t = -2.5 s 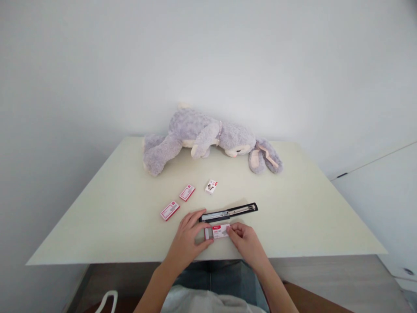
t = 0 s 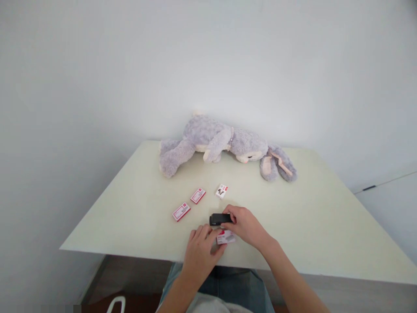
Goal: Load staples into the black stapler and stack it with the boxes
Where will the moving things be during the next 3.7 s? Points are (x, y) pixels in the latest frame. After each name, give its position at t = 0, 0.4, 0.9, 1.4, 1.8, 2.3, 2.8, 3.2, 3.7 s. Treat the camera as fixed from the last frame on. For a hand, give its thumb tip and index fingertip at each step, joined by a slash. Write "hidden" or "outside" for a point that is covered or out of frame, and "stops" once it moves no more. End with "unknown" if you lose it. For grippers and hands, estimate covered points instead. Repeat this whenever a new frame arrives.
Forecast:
black stapler: (221, 219) (232, 216) (240, 196) (227, 203) (211, 221) (175, 204) stops
staple box with red corner logo: (225, 237) (187, 221) (207, 216) (215, 214) (202, 228) (165, 211) stops
red-bordered white staple box: (181, 211) (184, 212) (201, 212) hidden hidden hidden (157, 210) stops
red-bordered white staple box: (198, 196) (198, 196) (204, 196) (208, 195) (195, 206) (161, 193) stops
small white box with black picture: (222, 190) (222, 190) (222, 190) (217, 199) (203, 211) (168, 194) stops
left hand: (221, 245)/(220, 232) (191, 219)/(188, 203) (212, 213)/(207, 201) (218, 213)/(216, 196) (202, 225)/(202, 208) (162, 204)/(160, 189) (220, 226)/(220, 207) stops
right hand: (227, 225)/(226, 220) (237, 221)/(239, 218) (242, 196)/(244, 196) (225, 203)/(230, 203) (210, 227)/(211, 226) (183, 207)/(185, 199) (240, 226)/(242, 207) unknown

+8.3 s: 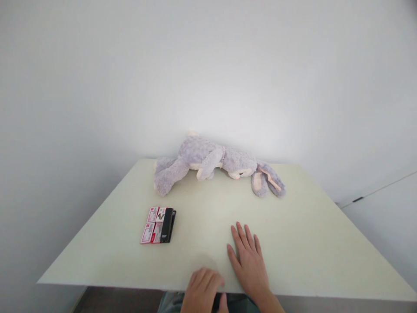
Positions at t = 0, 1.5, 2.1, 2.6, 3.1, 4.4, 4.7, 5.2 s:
black stapler: (168, 225) (212, 220) (227, 219) (227, 219) (227, 219) (227, 219) (231, 227) (231, 226)
staple box with red corner logo: (156, 233) (156, 233) (158, 229) (214, 251) (231, 243) (225, 246) stops
left hand: (222, 280)/(224, 266) (211, 245)/(212, 228) (176, 237)/(171, 225) (213, 258)/(216, 244) (216, 252)/(219, 235) (207, 229)/(207, 218) (216, 235)/(215, 226) (216, 236)/(215, 228)
right hand: (230, 248)/(233, 227) (209, 222)/(211, 214) (257, 227)/(251, 224) (222, 244)/(220, 252) (236, 239)/(234, 237) (231, 249)/(225, 243) (222, 230)/(218, 231) (220, 231)/(215, 231)

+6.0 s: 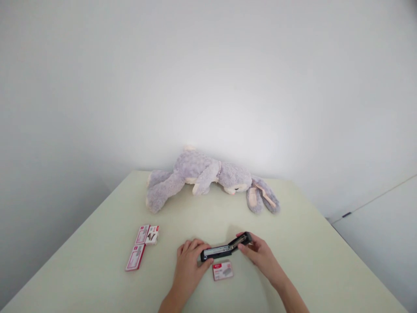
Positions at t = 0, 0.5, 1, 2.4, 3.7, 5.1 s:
black stapler: (227, 249) (212, 252) (233, 239) (221, 254) stops
staple box with red corner logo: (223, 270) (223, 270) hidden (214, 263) hidden hidden
red-bordered white staple box: (136, 256) (136, 256) (136, 256) (207, 260) hidden hidden
red-bordered white staple box: (142, 234) (142, 234) (142, 234) (142, 234) (211, 266) (213, 265)
small white box with black picture: (152, 234) (152, 234) (152, 234) (152, 234) (152, 234) (211, 240)
left hand: (213, 260)/(213, 250) (210, 259)/(210, 250) (206, 286)/(228, 259) (205, 274)/(210, 253) (204, 283)/(215, 256) (209, 247)/(213, 247)
right hand: (239, 246)/(237, 241) (219, 257)/(216, 252) (231, 239)/(233, 235) (222, 252)/(219, 246) (222, 253)/(219, 248) (220, 278)/(222, 251)

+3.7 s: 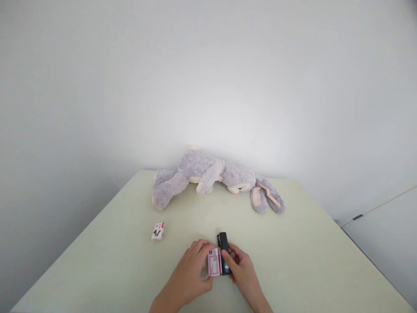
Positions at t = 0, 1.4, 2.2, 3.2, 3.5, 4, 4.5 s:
black stapler: (224, 252) (225, 253) (281, 244) stops
red-bordered white staple box: (214, 262) (216, 261) (276, 251) stops
small white box with black picture: (158, 231) (214, 238) (266, 231) stops
left hand: (206, 278)/(217, 252) (211, 244)/(216, 245) (252, 240)/(252, 237) (188, 272)/(186, 247) unknown
right hand: (224, 251)/(222, 246) (223, 275)/(225, 249) (294, 269)/(296, 249) (229, 268)/(230, 246) unknown

